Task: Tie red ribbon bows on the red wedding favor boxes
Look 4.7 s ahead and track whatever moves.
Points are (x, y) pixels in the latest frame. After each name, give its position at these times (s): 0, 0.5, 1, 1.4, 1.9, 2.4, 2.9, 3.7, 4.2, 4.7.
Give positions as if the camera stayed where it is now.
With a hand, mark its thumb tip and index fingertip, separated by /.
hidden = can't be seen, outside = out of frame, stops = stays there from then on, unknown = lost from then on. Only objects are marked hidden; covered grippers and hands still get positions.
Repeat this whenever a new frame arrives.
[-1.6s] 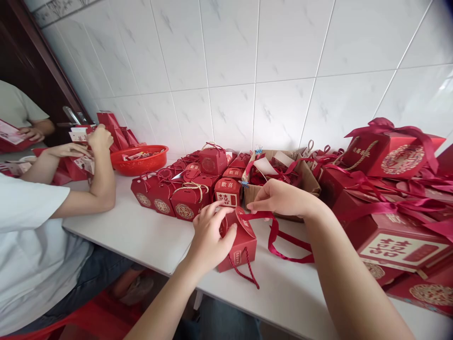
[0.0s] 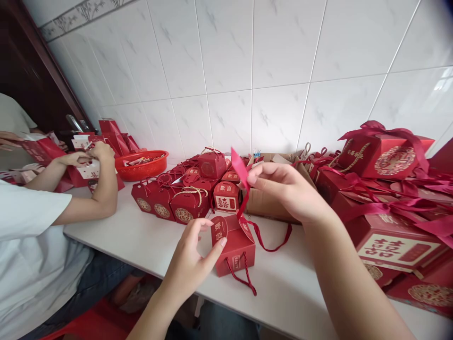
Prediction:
small red favor box with cord handles: (234, 246) (233, 245) (231, 249) (231, 250) (236, 253) (237, 250) (238, 249) (235, 239) (244, 246) (245, 249)
red satin ribbon: (248, 221) (280, 204) (238, 227) (240, 230) (230, 231) (233, 224) (204, 229) (246, 227) (241, 223) (228, 223)
left hand: (221, 237)/(214, 227) (215, 237)/(210, 237) (204, 232)/(198, 228) (204, 233)/(199, 228) (207, 235)/(202, 231) (186, 223)/(182, 227) (147, 239)/(142, 241) (202, 237)/(207, 244) (219, 250)/(224, 244) (199, 229)/(201, 219)
right hand: (249, 180)/(250, 187) (326, 145)/(331, 165) (227, 223)/(236, 222) (225, 224)/(238, 222) (220, 225)/(226, 230) (238, 213)/(234, 215) (267, 243)/(261, 229) (270, 271)/(258, 246) (265, 234)/(255, 226) (278, 223)/(263, 217)

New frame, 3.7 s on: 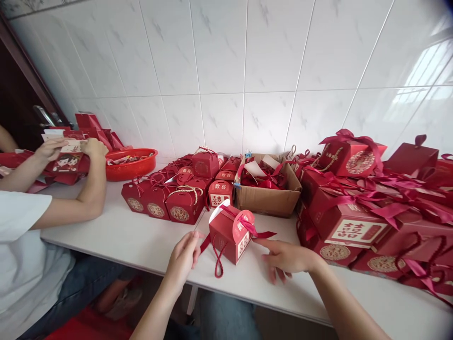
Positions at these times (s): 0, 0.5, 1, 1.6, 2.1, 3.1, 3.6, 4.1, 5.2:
small red favor box with cord handles: (231, 233) (240, 238) (241, 240) (240, 244) (236, 248) (240, 272) (242, 280) (245, 280) (251, 278)
red satin ribbon: (241, 222) (237, 217) (225, 218) (213, 215) (213, 208) (225, 197) (230, 197) (232, 198) (252, 179)
left hand: (201, 232)/(205, 239) (219, 242)/(221, 238) (199, 225)/(198, 216) (179, 193)/(179, 202) (199, 159)/(191, 186) (233, 149)/(229, 154) (240, 149)/(236, 152) (245, 150)/(236, 152) (267, 155)/(253, 150)
right hand: (263, 259)/(251, 239) (259, 226)/(249, 220) (270, 216)/(256, 211) (273, 191)/(269, 195) (268, 171)/(267, 175) (274, 144)/(275, 158) (284, 143)/(284, 159) (281, 140)/(282, 156) (262, 147)/(262, 159)

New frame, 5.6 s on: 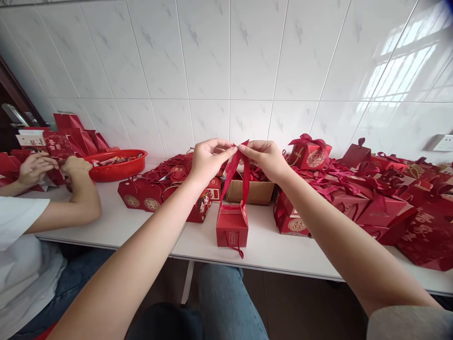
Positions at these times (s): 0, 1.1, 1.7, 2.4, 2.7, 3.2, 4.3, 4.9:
red satin ribbon: (234, 170) (235, 178) (233, 174) (234, 179) (234, 177) (235, 206) (237, 218) (237, 216)
left hand: (239, 149)/(234, 147) (229, 166)/(232, 167) (234, 156)/(236, 156) (241, 161)/(242, 161) (235, 163)/(234, 163) (205, 191)/(209, 193) (203, 214)/(211, 210) (232, 216)/(233, 217)
right hand: (239, 146)/(241, 157) (237, 157)/(238, 164) (241, 163)/(233, 169) (245, 173)/(241, 178) (252, 178)/(249, 184) (286, 233)/(285, 243) (300, 243)/(298, 252) (245, 215)/(246, 214)

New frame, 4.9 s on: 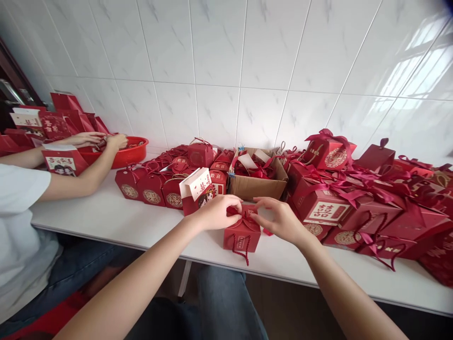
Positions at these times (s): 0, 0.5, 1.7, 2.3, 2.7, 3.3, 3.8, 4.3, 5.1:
left hand: (239, 216)/(241, 217) (239, 215)/(244, 218) (233, 210)/(223, 219) (231, 211)/(227, 204) (253, 200)/(251, 200) (232, 207)/(226, 219) (239, 206)/(243, 212) (249, 188)/(245, 191) (242, 215)/(240, 214)
right hand: (255, 217)/(256, 215) (248, 217)/(244, 216) (255, 217)/(267, 224) (265, 207)/(259, 209) (254, 209)/(252, 204) (246, 208)/(246, 214) (245, 213)/(242, 214) (243, 211)/(243, 221) (245, 211)/(259, 207)

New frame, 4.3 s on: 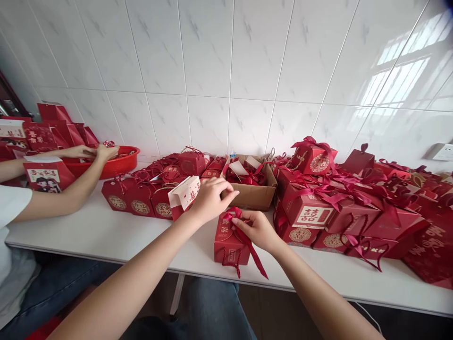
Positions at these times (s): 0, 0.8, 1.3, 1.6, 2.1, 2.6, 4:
small red favor box with cord handles: (232, 242) (231, 246) (231, 245) (231, 245) (231, 244) (223, 253) (223, 251)
red satin ribbon: (235, 220) (236, 225) (234, 223) (234, 224) (233, 225) (226, 232) (218, 239)
left hand: (237, 196)/(234, 199) (232, 223)/(229, 222) (231, 222)/(229, 221) (230, 219)/(231, 221) (231, 217)/(230, 213) (224, 225)/(226, 227) (218, 216)/(222, 222)
right hand: (232, 219)/(233, 230) (234, 219)/(248, 214) (232, 221)/(231, 220) (236, 222)/(231, 222) (232, 221)/(234, 232) (232, 230)/(227, 230) (235, 238)/(215, 238)

